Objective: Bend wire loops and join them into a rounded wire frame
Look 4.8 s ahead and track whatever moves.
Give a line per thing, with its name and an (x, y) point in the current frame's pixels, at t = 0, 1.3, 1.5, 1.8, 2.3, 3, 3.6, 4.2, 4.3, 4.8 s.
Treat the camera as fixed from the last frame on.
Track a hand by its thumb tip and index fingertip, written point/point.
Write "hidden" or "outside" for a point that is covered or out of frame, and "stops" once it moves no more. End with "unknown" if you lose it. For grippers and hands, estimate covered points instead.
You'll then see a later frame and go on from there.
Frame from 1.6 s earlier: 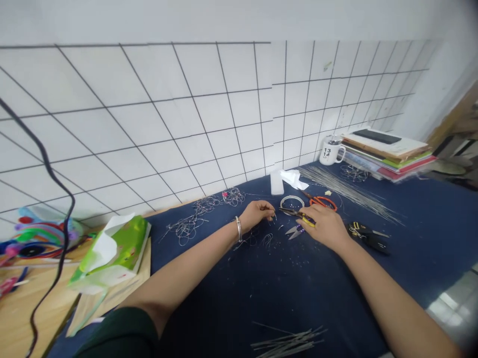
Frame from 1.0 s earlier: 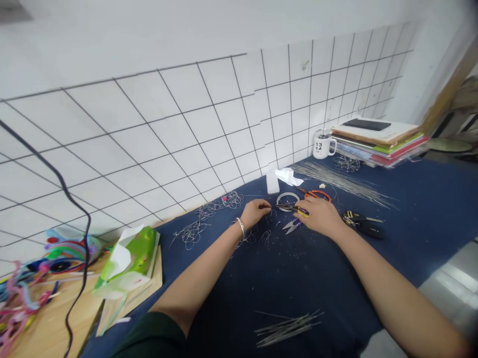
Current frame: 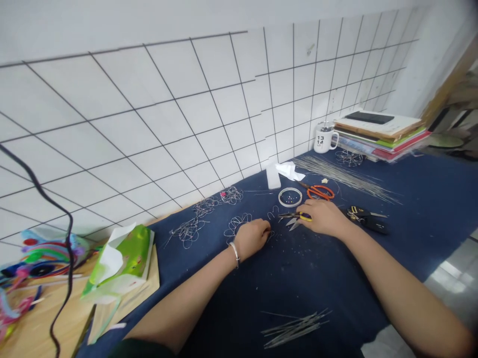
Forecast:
yellow-handled pliers: (299, 216) (289, 218) (285, 217) (283, 220) (282, 219) (284, 223) (283, 224) (279, 229) stops
small bent wire loop: (270, 235) (262, 217) (262, 216) (263, 217) (261, 218) (259, 226) stops
left hand: (267, 231)/(270, 231) (259, 214)/(259, 216) (258, 214)/(261, 214) (259, 215)/(262, 217) (258, 218)/(260, 220) (257, 222)/(259, 225) (257, 225)/(259, 226) (255, 221)/(258, 224) (255, 221)/(257, 224) (256, 224)/(261, 228)
right hand: (301, 220)/(299, 213) (291, 218)/(288, 209) (291, 218)/(286, 209) (290, 222)/(282, 214) (292, 222)/(284, 214) (292, 222)/(284, 218) (291, 223)/(284, 219) (285, 231)/(281, 223) (285, 232)/(282, 224) (284, 235)/(283, 229)

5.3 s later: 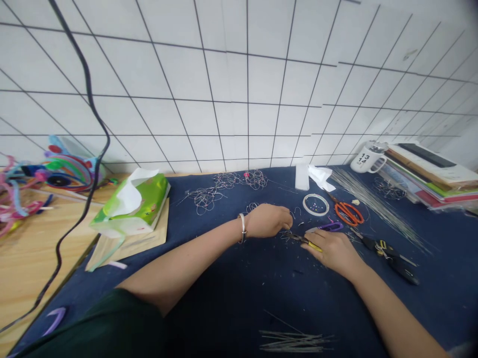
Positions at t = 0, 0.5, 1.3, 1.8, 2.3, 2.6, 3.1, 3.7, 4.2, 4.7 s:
yellow-handled pliers: (305, 241) (308, 232) (305, 236) (304, 237) (304, 240) (304, 240) (305, 241) (304, 243) (323, 228) (336, 220)
small bent wire loop: (289, 230) (285, 223) (287, 228) (288, 228) (288, 227) (289, 228) (289, 229) (290, 230) (285, 208) (292, 205)
left hand: (286, 224)/(288, 230) (285, 218)/(284, 221) (290, 224)/(288, 227) (289, 223)/(288, 226) (288, 219)/(289, 224) (290, 220)/(293, 223) (289, 222)/(292, 226) (289, 225)/(291, 229) (284, 203)/(285, 205) (293, 202)/(292, 202)
right hand: (307, 246)/(305, 239) (312, 237)/(312, 226) (313, 240)/(309, 232) (310, 243)/(307, 233) (308, 244)/(307, 234) (307, 244)/(307, 235) (305, 246)/(306, 238) (305, 248)/(306, 241) (320, 234)/(322, 222) (333, 226)/(333, 216)

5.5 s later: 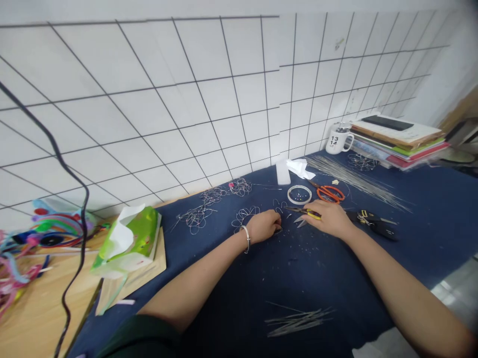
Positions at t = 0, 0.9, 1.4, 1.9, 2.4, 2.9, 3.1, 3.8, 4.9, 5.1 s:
small bent wire loop: hidden (279, 232) (279, 231) (279, 232) (280, 232) (279, 230) (280, 223) (275, 208) stops
left hand: (280, 227)/(279, 227) (277, 226)/(280, 226) (277, 229)/(276, 229) (278, 227)/(281, 229) (278, 228)/(282, 230) (278, 226)/(279, 228) (277, 215)/(281, 218) (274, 201)/(276, 205) (274, 206)/(277, 210) (274, 206)/(276, 210)

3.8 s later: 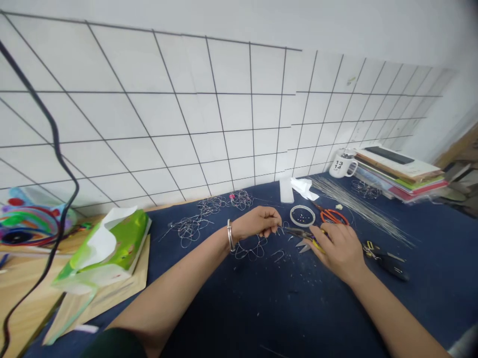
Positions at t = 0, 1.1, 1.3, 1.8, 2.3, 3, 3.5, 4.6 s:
yellow-handled pliers: (308, 237) (306, 241) (306, 241) (305, 242) (305, 244) (307, 245) (308, 240) (301, 245)
left hand: (280, 222)/(281, 226) (280, 228)/(282, 232) (279, 228)/(281, 232) (279, 229)/(281, 233) (277, 223)/(282, 229) (277, 228)/(286, 231) (277, 222)/(279, 229) (283, 231)/(285, 236)
right hand: (313, 242)/(313, 229) (310, 247)/(308, 234) (310, 246)/(309, 235) (310, 247)/(308, 236) (309, 247)/(308, 237) (307, 251)/(305, 242) (307, 245)/(310, 232) (306, 250)/(304, 239)

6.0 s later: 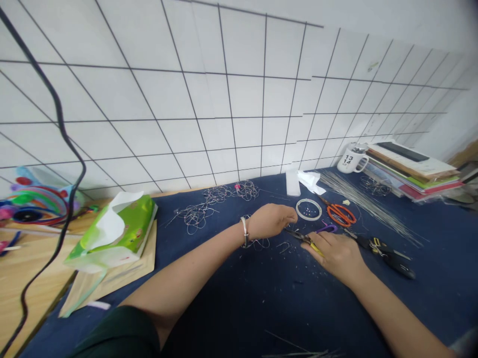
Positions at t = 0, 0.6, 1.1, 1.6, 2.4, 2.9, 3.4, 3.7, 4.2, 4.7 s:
yellow-handled pliers: (309, 242) (309, 242) (309, 240) (326, 224) (324, 225) (322, 226) (317, 231) stops
small bent wire loop: (291, 228) (292, 228) (290, 226) (285, 217) hidden hidden hidden hidden hidden hidden
small bent wire loop: (283, 247) (283, 247) (283, 247) (283, 247) (290, 246) (293, 239) (288, 223) stops
left hand: (291, 219)/(295, 223) (289, 222)/(296, 226) (287, 217)/(291, 222) (285, 214)/(285, 216) (286, 244)/(285, 243) (289, 237)/(295, 239) (282, 221)/(286, 221) (279, 221)/(283, 224) (284, 220)/(285, 220) (287, 217)/(288, 217)
right hand: (310, 247)/(310, 237) (308, 247)/(307, 241) (307, 245)/(308, 237) (322, 229)/(323, 221) (321, 230)/(322, 223) (321, 232)/(321, 224) (316, 235)/(317, 224) stops

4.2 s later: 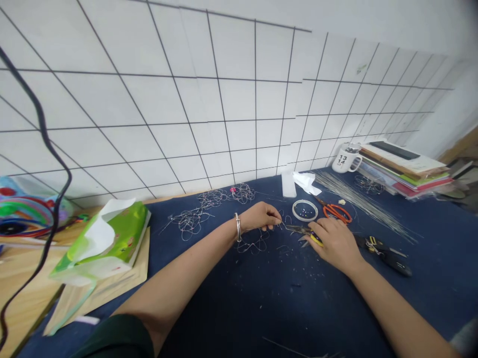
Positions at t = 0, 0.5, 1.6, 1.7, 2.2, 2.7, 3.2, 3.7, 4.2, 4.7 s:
right hand: (310, 237)/(310, 227) (313, 236)/(313, 224) (313, 240)/(313, 229) (312, 240)/(313, 228) (311, 241)/(313, 230) (310, 243)/(311, 232) (306, 247)/(308, 239) (306, 248)/(305, 241) (304, 245)/(307, 236) (307, 244)/(308, 233)

